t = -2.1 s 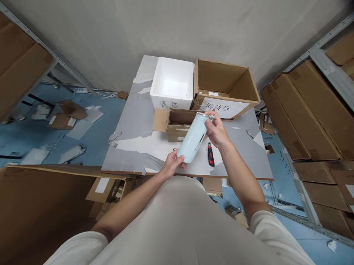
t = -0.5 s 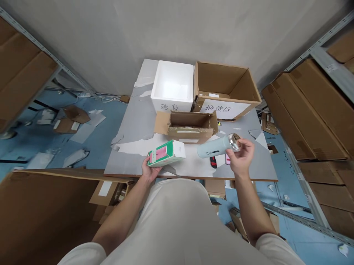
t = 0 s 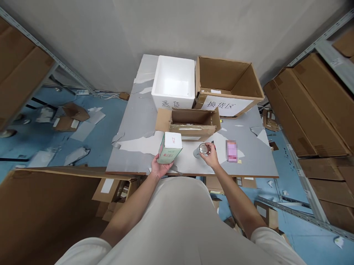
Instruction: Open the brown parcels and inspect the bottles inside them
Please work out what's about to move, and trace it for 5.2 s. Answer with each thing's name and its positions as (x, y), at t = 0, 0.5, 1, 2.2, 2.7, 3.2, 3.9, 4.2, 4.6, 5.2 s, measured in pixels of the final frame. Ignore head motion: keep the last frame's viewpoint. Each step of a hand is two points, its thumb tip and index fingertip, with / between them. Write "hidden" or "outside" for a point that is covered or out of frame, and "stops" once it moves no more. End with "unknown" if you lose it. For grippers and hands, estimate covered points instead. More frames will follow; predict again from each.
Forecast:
green and white bottle carton: (170, 148) (176, 151) (178, 159) (182, 157) (181, 155) (183, 156) (182, 156) (186, 161) (186, 158) (186, 155)
left hand: (160, 154)/(166, 151) (165, 153)/(170, 150) (166, 151)/(169, 149) (170, 147)/(171, 143) (164, 149)/(164, 145) (172, 153)/(175, 147) (179, 153)/(182, 149) (187, 172)/(186, 152) (186, 169)/(185, 150) (190, 163)/(187, 148)
right hand: (200, 154)/(205, 144) (203, 152)/(206, 138) (190, 161)/(189, 147) (195, 159)/(192, 141) (204, 158)/(197, 145) (194, 149)/(195, 144) (191, 158)/(185, 157) (195, 166)/(189, 167) (201, 155)/(202, 147) (228, 158)/(228, 143)

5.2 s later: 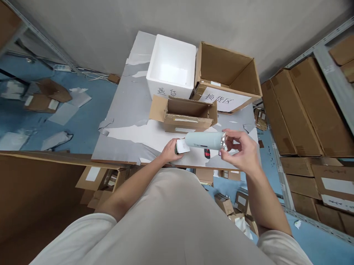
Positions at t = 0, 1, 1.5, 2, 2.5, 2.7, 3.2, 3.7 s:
light blue bottle with a steel cap: (206, 141) (192, 148) (182, 148) (181, 147) (182, 147) hidden hidden hidden
green and white bottle carton: (181, 147) (179, 148) (180, 148) (182, 148) (182, 148) (179, 148) (178, 148) (190, 137)
left hand: (184, 155)/(183, 140) (184, 155)/(183, 138) (182, 156)/(181, 141) (183, 164)/(175, 135) (184, 154)/(182, 141) (181, 154)/(180, 139) (181, 157)/(175, 133) (165, 129)/(157, 119)
right hand: (225, 152)/(227, 138) (208, 156)/(208, 145) (183, 153)/(184, 145) (189, 152)/(193, 144) (191, 149)/(195, 136) (178, 153)/(177, 140) (179, 161)/(171, 146) (195, 141)/(193, 124)

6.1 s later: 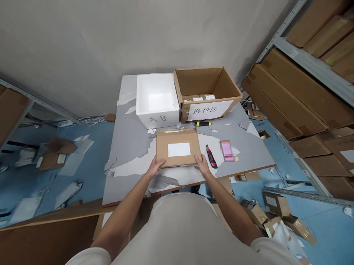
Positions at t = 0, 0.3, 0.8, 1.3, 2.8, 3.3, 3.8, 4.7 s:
opened brown shipping box: (178, 148) (182, 151) (259, 211) (254, 219) hidden hidden hidden hidden
brown parcel with white labels: hidden hidden hidden hidden (114, 264) (136, 244) (139, 235) outside
left hand: (166, 159)/(162, 154) (169, 166)/(165, 158) (237, 203)/(239, 187) (239, 198)/(241, 188) outside (137, 262)/(146, 253) (130, 261)/(135, 257) outside
right hand: (196, 157)/(198, 152) (197, 169)/(202, 158) (268, 256)/(262, 250) (270, 250)/(275, 253) (108, 237)/(107, 235) (126, 242)/(123, 238) unknown

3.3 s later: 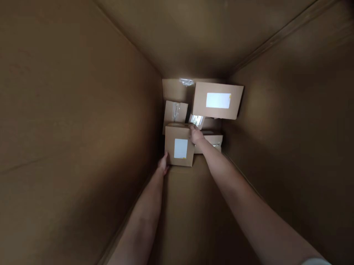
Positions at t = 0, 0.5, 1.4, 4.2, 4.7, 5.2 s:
brown parcel with white labels: (180, 145) (186, 144) hidden hidden hidden outside
brown parcel with shiny tape over its label: (217, 101) (217, 101) hidden (213, 100) (210, 105) (223, 102)
left hand: (166, 151)/(169, 154) (167, 142)/(167, 141) unknown

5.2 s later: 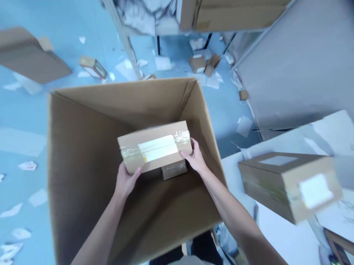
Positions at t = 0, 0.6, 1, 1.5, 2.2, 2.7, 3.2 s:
brown parcel with shiny tape over its label: (156, 147) outside (326, 246) (291, 204) (300, 209) stops
brown parcel with a taped seam: (142, 159) (142, 159) (142, 159) (142, 159) (142, 159) (142, 159) (148, 153)
right hand: (181, 154)/(189, 137) outside outside outside/(334, 212) outside (171, 163)/(172, 160) (165, 161)/(163, 156)

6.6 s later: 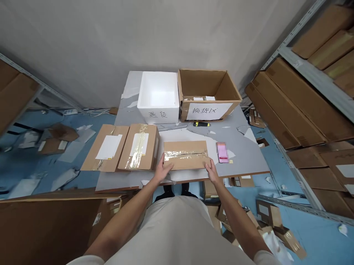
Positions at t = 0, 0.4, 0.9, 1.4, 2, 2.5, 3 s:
left hand: (173, 163)/(165, 152) (172, 172)/(166, 158) (169, 167)/(167, 161) (163, 158)/(164, 156) (168, 169)/(168, 165) (169, 166)/(164, 157) (171, 170)/(165, 158)
right hand: (206, 164)/(206, 156) (203, 170)/(204, 159) (202, 165)/(201, 159) (205, 152)/(199, 152) (200, 166)/(199, 161) (207, 153)/(205, 155) (208, 156)/(204, 153)

